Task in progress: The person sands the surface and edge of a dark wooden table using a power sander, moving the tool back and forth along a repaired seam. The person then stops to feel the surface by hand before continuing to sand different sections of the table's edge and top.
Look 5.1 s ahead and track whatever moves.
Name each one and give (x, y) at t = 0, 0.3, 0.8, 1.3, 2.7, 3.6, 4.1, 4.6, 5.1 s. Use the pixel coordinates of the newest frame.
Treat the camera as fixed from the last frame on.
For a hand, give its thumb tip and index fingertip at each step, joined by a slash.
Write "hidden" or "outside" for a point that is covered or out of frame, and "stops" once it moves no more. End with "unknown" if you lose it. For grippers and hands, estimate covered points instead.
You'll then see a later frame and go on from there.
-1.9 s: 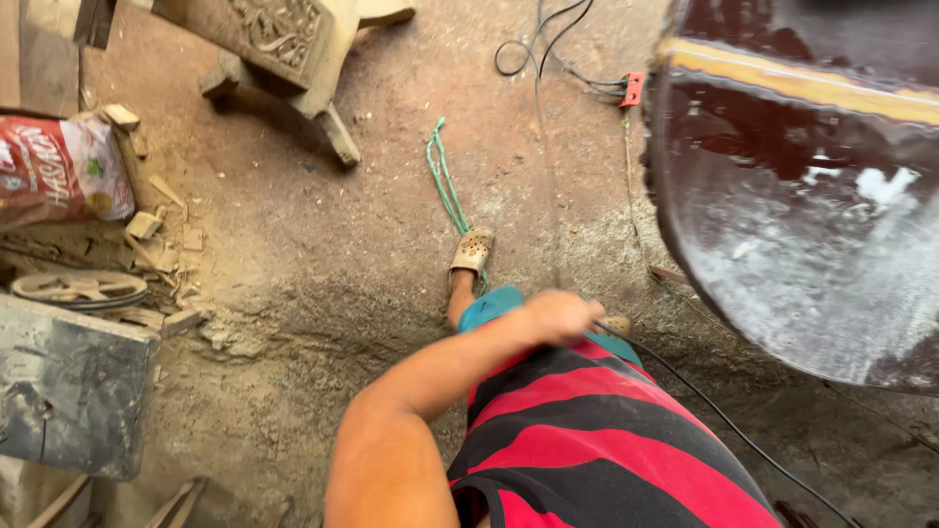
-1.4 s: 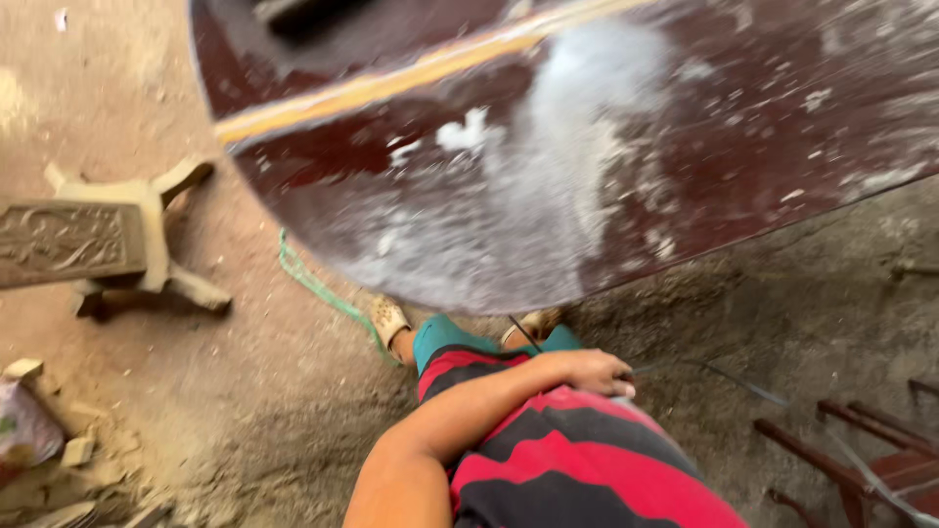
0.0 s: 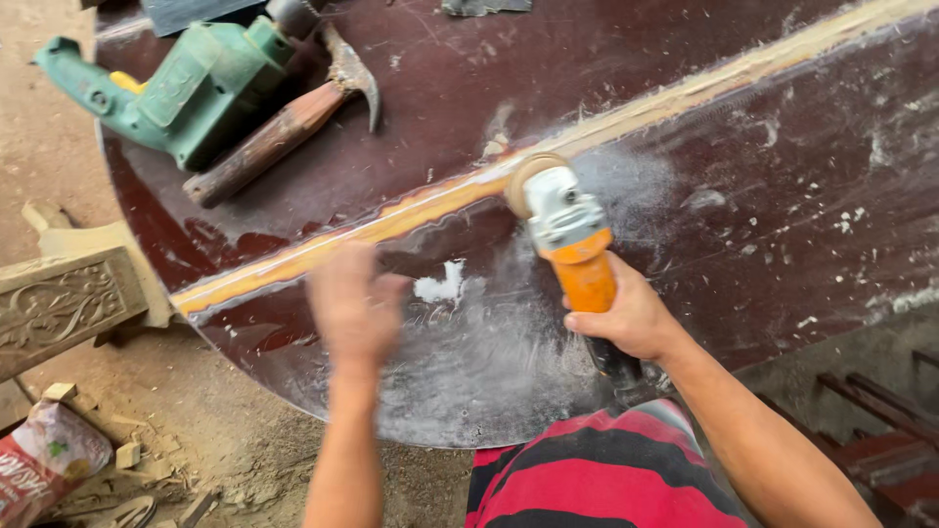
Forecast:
orange corded angle grinder with sanding disc: (578, 255) (534, 261) (624, 227) (576, 247) (583, 248) (610, 242) (592, 260) (520, 280) (613, 246)
left hand: (400, 275)/(368, 249) (275, 258)/(206, 258) (273, 255)/(206, 260) (263, 252)/(187, 275) (261, 255)/(186, 276) (260, 258)/(185, 279) (261, 255)/(186, 276) (258, 257)/(184, 272) (264, 256)/(191, 265)
right hand: (569, 322)/(569, 267) (536, 323)/(542, 275) (601, 285)/(606, 251) (562, 302)/(565, 272) (565, 302)/(572, 274) (590, 293)/(594, 264) (577, 311)/(580, 286) (518, 329)/(523, 285) (592, 298)/(595, 272)

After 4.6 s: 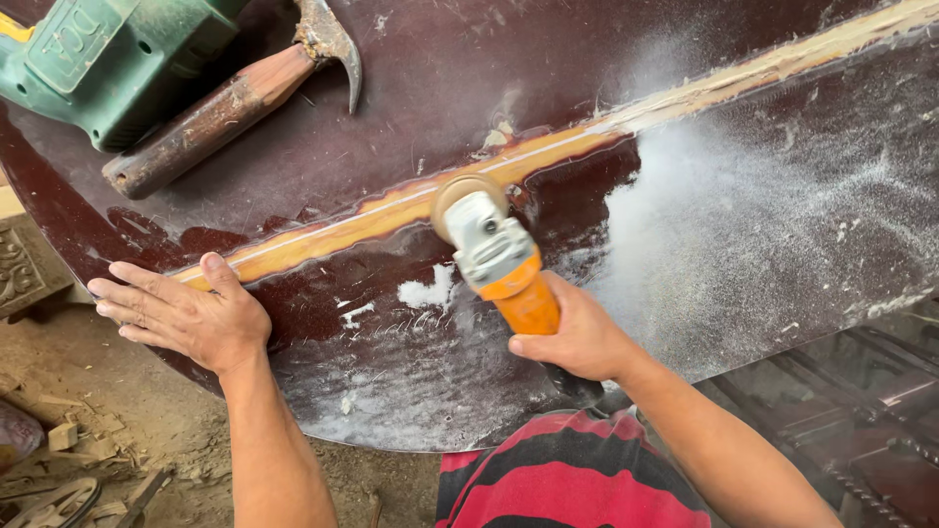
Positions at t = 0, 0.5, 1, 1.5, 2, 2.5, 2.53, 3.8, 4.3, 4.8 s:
orange corded angle grinder with sanding disc: (516, 287) (617, 254) (576, 255) (727, 195) (753, 192) (699, 203) (710, 198) (702, 208) (747, 203) (647, 233)
left hand: (209, 252)/(113, 269) (216, 251)/(122, 260) (256, 236)/(161, 243) (451, 160)/(366, 141) (446, 162)/(364, 141) (445, 162)/(365, 137) (445, 162)/(365, 138) (451, 159)/(376, 133) (461, 165)/(394, 133) (461, 164)/(392, 133)
right hand: (514, 343)/(519, 292) (594, 311)/(596, 280) (568, 312)/(568, 261) (705, 250)/(700, 220) (732, 248)/(725, 218) (689, 256)/(682, 226) (701, 252)/(694, 221) (686, 264)/(678, 235) (726, 251)/(718, 232) (645, 287)/(638, 245)

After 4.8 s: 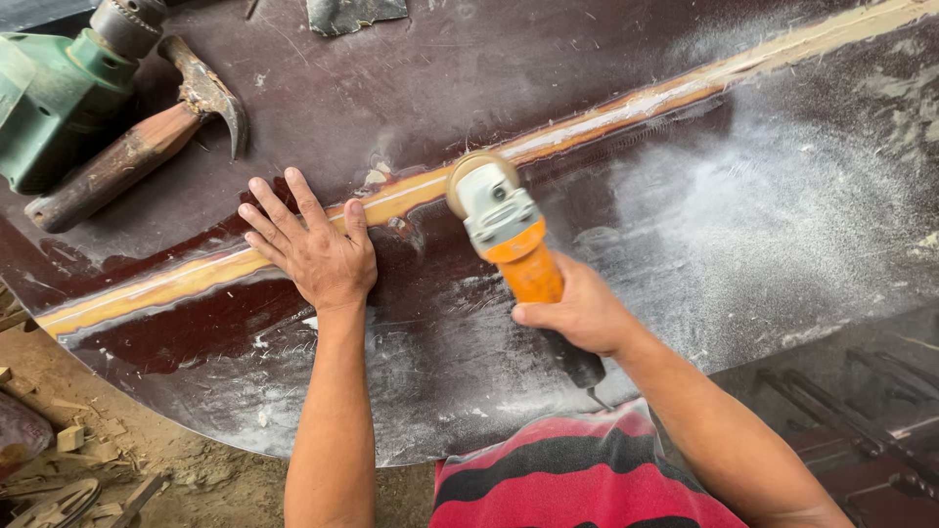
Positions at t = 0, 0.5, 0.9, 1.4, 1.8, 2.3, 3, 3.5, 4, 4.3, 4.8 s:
orange corded angle grinder with sanding disc: (524, 263) (559, 250) (579, 248) (525, 262) (660, 219) (528, 271) (516, 274) (616, 241) (610, 249) (562, 260) (722, 186)
left hand: (356, 198)/(291, 171) (354, 199)/(292, 172) (346, 202)/(287, 172) (350, 202)/(290, 173) (350, 204)/(290, 176) (351, 205)/(290, 175) (355, 201)/(292, 171) (352, 198)/(288, 168) (349, 201)/(289, 172) (350, 202)/(288, 170) (460, 153)/(386, 135)
right hand: (518, 313)/(519, 273) (544, 301)/(546, 273) (562, 299)/(563, 276) (517, 312)/(518, 270) (631, 265)/(629, 249) (519, 321)/(523, 278) (510, 324)/(513, 281) (601, 282)/(601, 262) (585, 301)/(586, 276) (553, 311)/(550, 271) (702, 237)/(698, 219)

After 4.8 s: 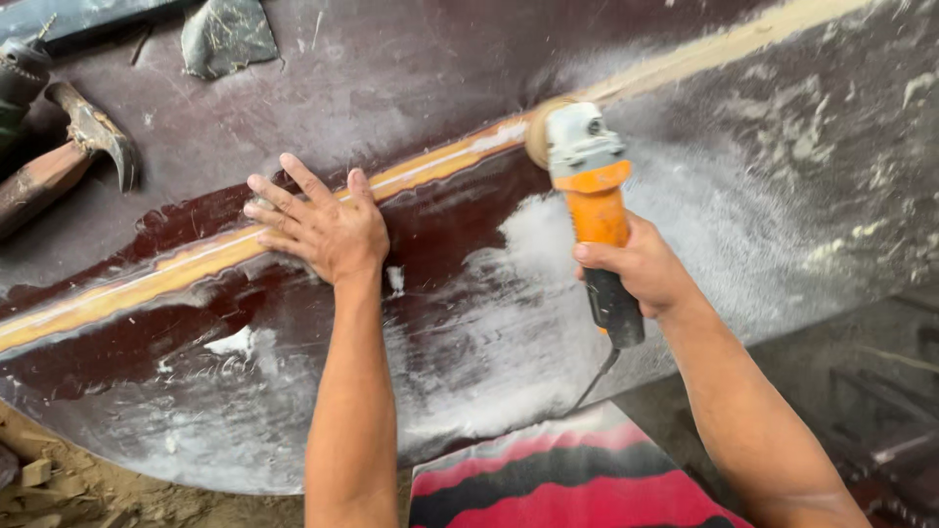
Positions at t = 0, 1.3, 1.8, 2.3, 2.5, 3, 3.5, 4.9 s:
orange corded angle grinder with sanding disc: (596, 202) (614, 203) (603, 204) (696, 167) (634, 192) (611, 211) (557, 241) (617, 214)
left hand: (358, 176)/(283, 161) (342, 175)/(273, 160) (345, 174)/(277, 159) (341, 179)/(278, 160) (342, 178)/(277, 158) (346, 184)/(285, 163) (546, 267)/(554, 257) (618, 230)/(616, 241)
right hand: (578, 251)/(580, 234) (604, 252)/(600, 227) (592, 254)/(585, 222) (672, 216)/(669, 202) (624, 228)/(619, 215) (599, 246)/(595, 231) (549, 283)/(546, 250) (608, 257)/(600, 226)

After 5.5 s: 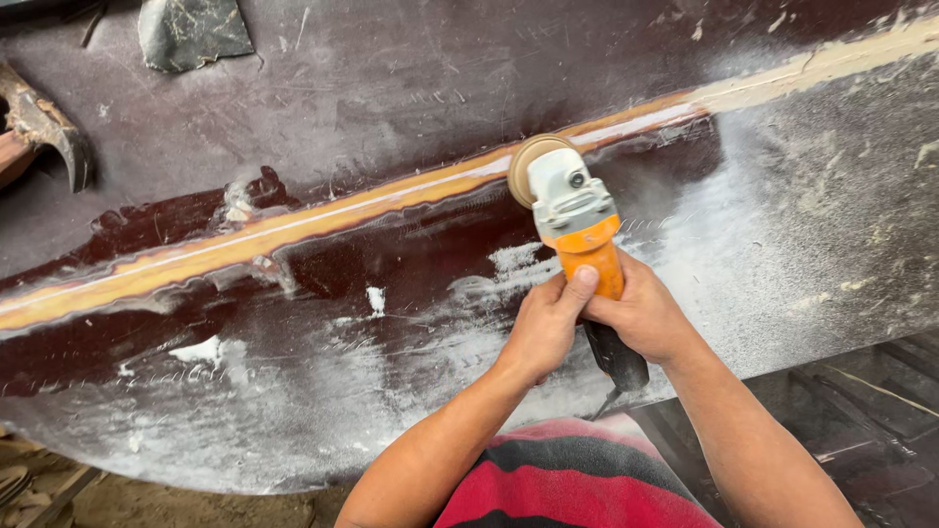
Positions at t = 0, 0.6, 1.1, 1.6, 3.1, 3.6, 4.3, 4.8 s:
orange corded angle grinder with sanding disc: (585, 251) (534, 262) (641, 239) (470, 281) (768, 195) (748, 209) (618, 246) (773, 191)
left hand: (587, 270)/(595, 281) (537, 287)/(552, 289) (642, 260)/(633, 263) (469, 308)/(498, 297) (780, 212)/(748, 233) (754, 229)/(738, 248) (371, 226)/(285, 210) (360, 215)/(274, 206)
right hand: (576, 297)/(572, 262) (530, 308)/(521, 271) (621, 285)/(616, 257) (489, 326)/(493, 286) (755, 234)/(742, 213) (733, 249)/(723, 222) (610, 296)/(607, 260) (742, 237)/(734, 222)

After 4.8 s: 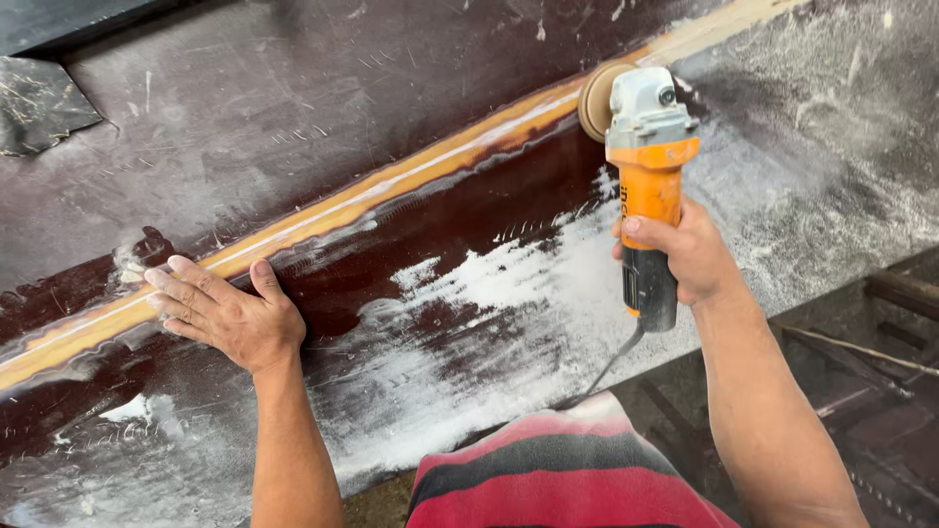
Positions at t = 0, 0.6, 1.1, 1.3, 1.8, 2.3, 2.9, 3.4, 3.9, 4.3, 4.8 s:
orange corded angle grinder with sanding disc: (650, 180) (662, 182) (478, 263) (419, 289) (403, 290) (636, 184) (561, 219) (653, 172) (672, 172) (752, 132) (724, 139)
left hand: (258, 258)/(172, 261) (219, 239)/(135, 257) (150, 276)/(66, 287) (86, 310)/(12, 340) (67, 313)/outside (252, 250)/(170, 249) (342, 176)/(261, 169) (347, 175)/(267, 168) (349, 177)/(263, 170) (334, 177)/(260, 167) (336, 178)/(259, 168)
right hand: (627, 230)/(624, 214) (639, 227)/(637, 210) (468, 310)/(472, 285) (410, 338)/(411, 302) (393, 344)/(404, 298) (617, 232)/(616, 214) (563, 271)/(560, 237) (641, 221)/(636, 198) (659, 221)/(651, 199) (734, 181)/(723, 160) (713, 183)/(703, 163)

